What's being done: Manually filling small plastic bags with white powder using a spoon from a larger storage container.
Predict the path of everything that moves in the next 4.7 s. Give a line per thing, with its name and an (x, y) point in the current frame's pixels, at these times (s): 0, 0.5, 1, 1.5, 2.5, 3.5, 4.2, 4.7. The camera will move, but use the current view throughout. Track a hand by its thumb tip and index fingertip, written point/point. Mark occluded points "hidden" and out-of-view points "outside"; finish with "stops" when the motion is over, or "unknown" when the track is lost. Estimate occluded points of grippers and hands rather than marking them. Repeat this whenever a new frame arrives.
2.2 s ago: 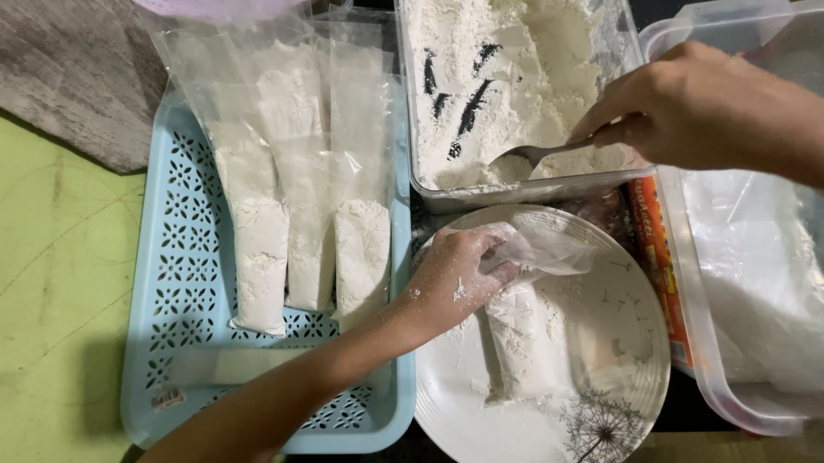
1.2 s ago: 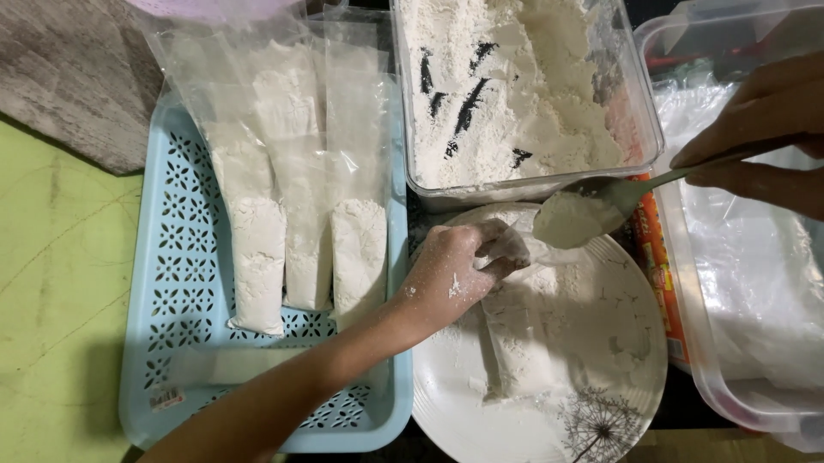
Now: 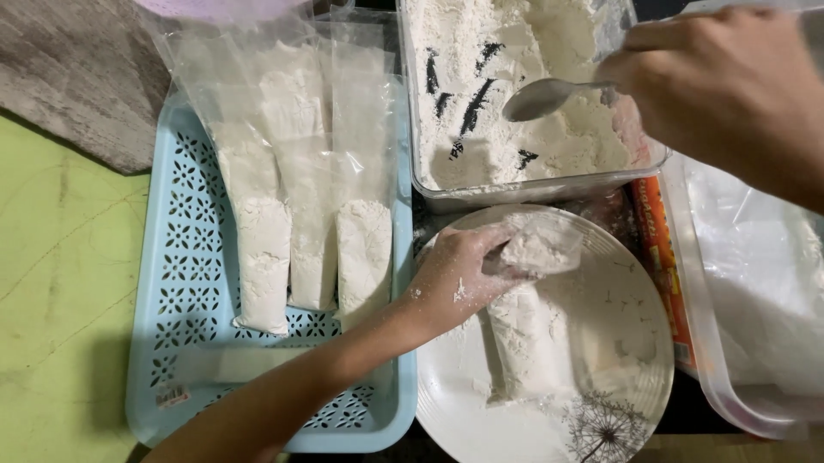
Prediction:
metal spoon: (577, 89) (539, 155) (558, 157) (591, 130) (566, 215) (543, 221) (561, 188) (626, 128)
clear plastic bag of white powder: (527, 324) (526, 324) (524, 322) (524, 318) (523, 319) (524, 324) (535, 293) (547, 227)
left hand: (534, 274)/(533, 237) (533, 280)/(535, 245) (527, 270)/(526, 243) (534, 266)/(529, 236) (516, 254)/(513, 257) (515, 258)/(513, 237) (538, 298)/(542, 257) (546, 278)/(537, 237)
right hand: (642, 62)/(602, 70) (577, 143)/(540, 150) (640, 130)/(589, 147) (644, 128)/(616, 113) (627, 198)/(607, 199) (569, 238)/(558, 218) (567, 244)/(563, 242) (595, 216)/(653, 227)

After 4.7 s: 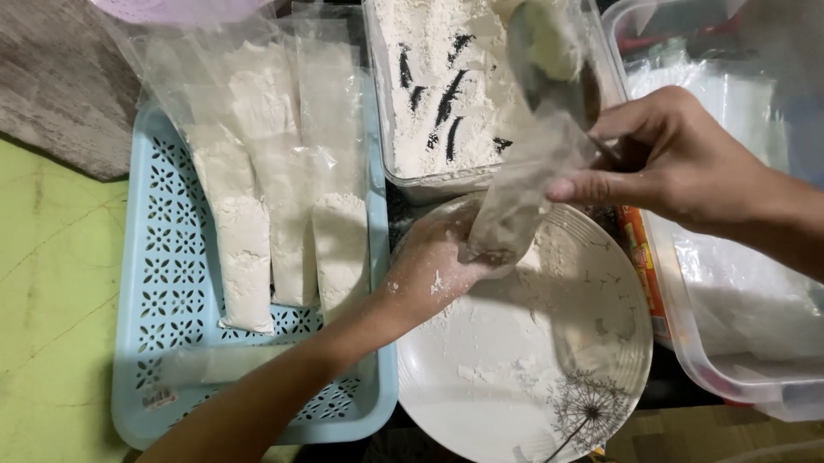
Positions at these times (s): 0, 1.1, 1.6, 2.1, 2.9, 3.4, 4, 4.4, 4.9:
metal spoon: (579, 109) (545, 147) (537, 156) (526, 140) (545, 140) (556, 105) (544, 119) (528, 133) (531, 219)
clear plastic bag of white powder: (515, 212) (533, 259) (509, 248) (488, 224) (506, 231) (494, 240) (272, 231) (277, 243) (278, 248)
left hand: (519, 263)/(509, 224) (494, 269)/(490, 268) (499, 238)/(514, 220) (460, 198)/(476, 219) (523, 284)/(518, 240) (510, 262)/(483, 267) (291, 219)/(248, 242) (276, 178)/(283, 159) (396, 183)/(383, 155)
right hand: (557, 198)/(613, 205) (537, 220)/(530, 195) (537, 205)/(524, 214) (533, 187)/(522, 203) (552, 185)/(543, 225) (570, 153)/(546, 170) (549, 151)/(535, 189) (543, 165)/(530, 197) (553, 224)/(543, 220)

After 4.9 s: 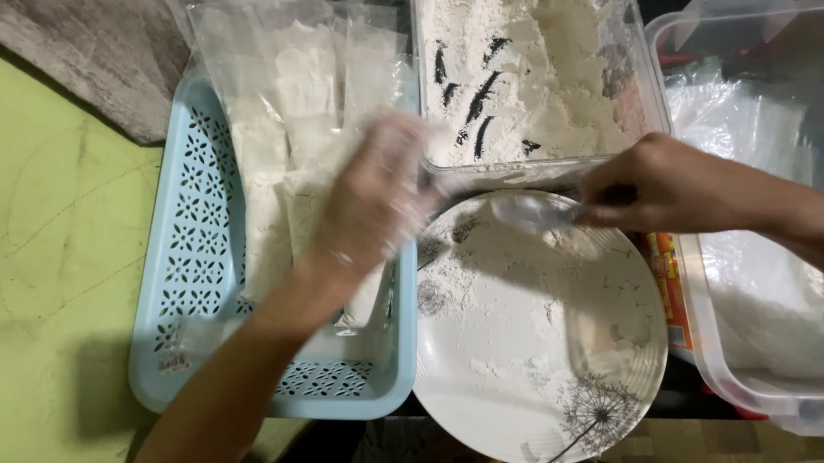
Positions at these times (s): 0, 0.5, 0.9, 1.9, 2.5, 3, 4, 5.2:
metal spoon: (564, 215) (608, 204) (585, 131) (510, 139) stops
narrow clear plastic bag: hidden hidden hidden hidden (659, 282) (544, 271) (522, 301) (532, 300)
left hand: (442, 166)/(435, 137) (517, 296)/(512, 247) (490, 297)/(501, 266) (465, 280)/(519, 274) (527, 285)/(524, 222) (513, 276)/(521, 206) (518, 253)/(511, 244) (514, 284)/(527, 217)
right hand: (583, 222)/(573, 220) (643, 209)/(642, 193) (658, 101)/(666, 127) (728, 209)/(704, 168) (626, 229)/(622, 212) (563, 223)/(546, 229) (552, 213)/(542, 237) (547, 249)/(541, 223)

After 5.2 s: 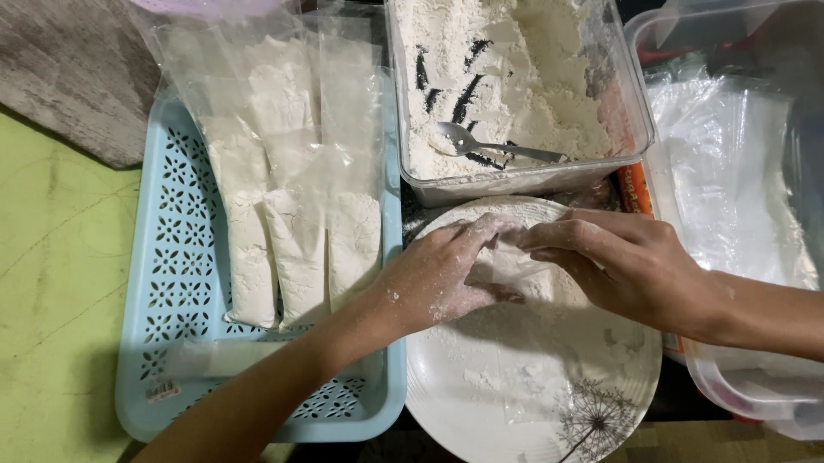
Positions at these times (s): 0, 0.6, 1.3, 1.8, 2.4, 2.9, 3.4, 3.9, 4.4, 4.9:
left hand: (504, 297)/(514, 227) (504, 286)/(498, 182) (524, 260)/(506, 235) (513, 266)/(526, 231) (501, 271)/(512, 249) (489, 269)/(501, 252) (531, 275)/(531, 261) (508, 275)/(515, 265) (475, 282)/(511, 254) (480, 279)/(512, 261)
right hand: (535, 263)/(527, 237) (541, 243)/(532, 222) (546, 242)/(536, 200) (550, 259)/(550, 223) (554, 260)/(533, 228) (551, 258)/(558, 216) (561, 244)/(571, 227) (571, 239)/(541, 232) (579, 257)/(567, 259) (563, 275)/(541, 237)

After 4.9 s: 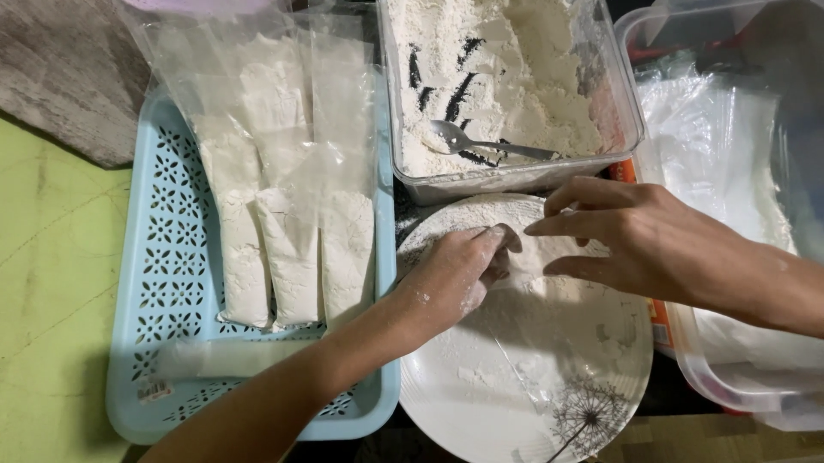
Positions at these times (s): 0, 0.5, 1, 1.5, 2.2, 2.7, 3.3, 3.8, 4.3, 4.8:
metal spoon: (485, 145) (485, 145) (485, 63) (526, 86) (532, 100) (547, 128) (509, 114) (524, 144) (543, 123) (600, 151)
narrow clear plastic bag: (525, 315) (526, 311) (518, 308) (517, 310) (516, 314) (515, 311) (517, 309) (512, 307) stops
left hand: (474, 277)/(506, 259) (502, 270)/(511, 258) (500, 267)/(513, 258) (496, 269)/(510, 256) (497, 270)/(507, 258) (499, 269)/(492, 266) (495, 268)/(509, 255) (496, 262)/(504, 254) (498, 264)/(504, 251) (494, 258)/(488, 255)
right hand: (556, 272)/(533, 235) (538, 128)/(541, 124) (534, 42)/(537, 49) (591, 54)/(554, 65) (606, 63)/(612, 110) (613, 81)/(639, 131) (593, 94)/(541, 110) (586, 133)/(561, 137) (600, 119)/(584, 114) (658, 153)/(644, 133)

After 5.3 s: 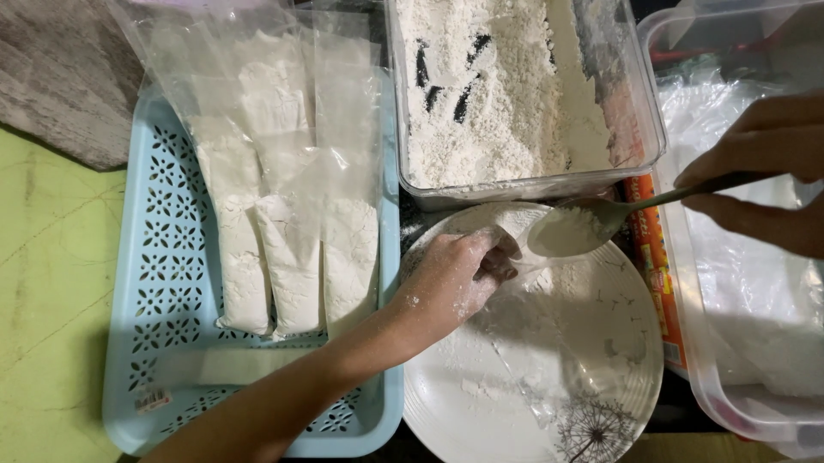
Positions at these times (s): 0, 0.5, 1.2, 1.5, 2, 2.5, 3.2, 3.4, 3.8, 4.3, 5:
metal spoon: (641, 203) (565, 228) (574, 118) (554, 149) (552, 151) (608, 140) (596, 219) (574, 232) (566, 235) (577, 125) (518, 156)
left hand: (509, 273)/(517, 257) (522, 267)/(515, 247) (520, 276)/(484, 272) (522, 274)/(504, 267) (511, 271)/(498, 268) (522, 272)/(501, 270) (528, 269)/(506, 264) (527, 271)/(524, 254) (522, 268)/(504, 268) (524, 270)/(496, 260) (526, 274)/(512, 253)
right hand: (685, 203)/(669, 180) (670, 221)/(619, 219) (624, 102)/(604, 108) (607, 130)/(586, 137) (595, 144)/(583, 136) (650, 137)/(641, 109) (640, 218)/(641, 197) (640, 215)/(626, 213) (696, 234)/(628, 216) (650, 133)/(656, 112) (588, 147)/(560, 133)

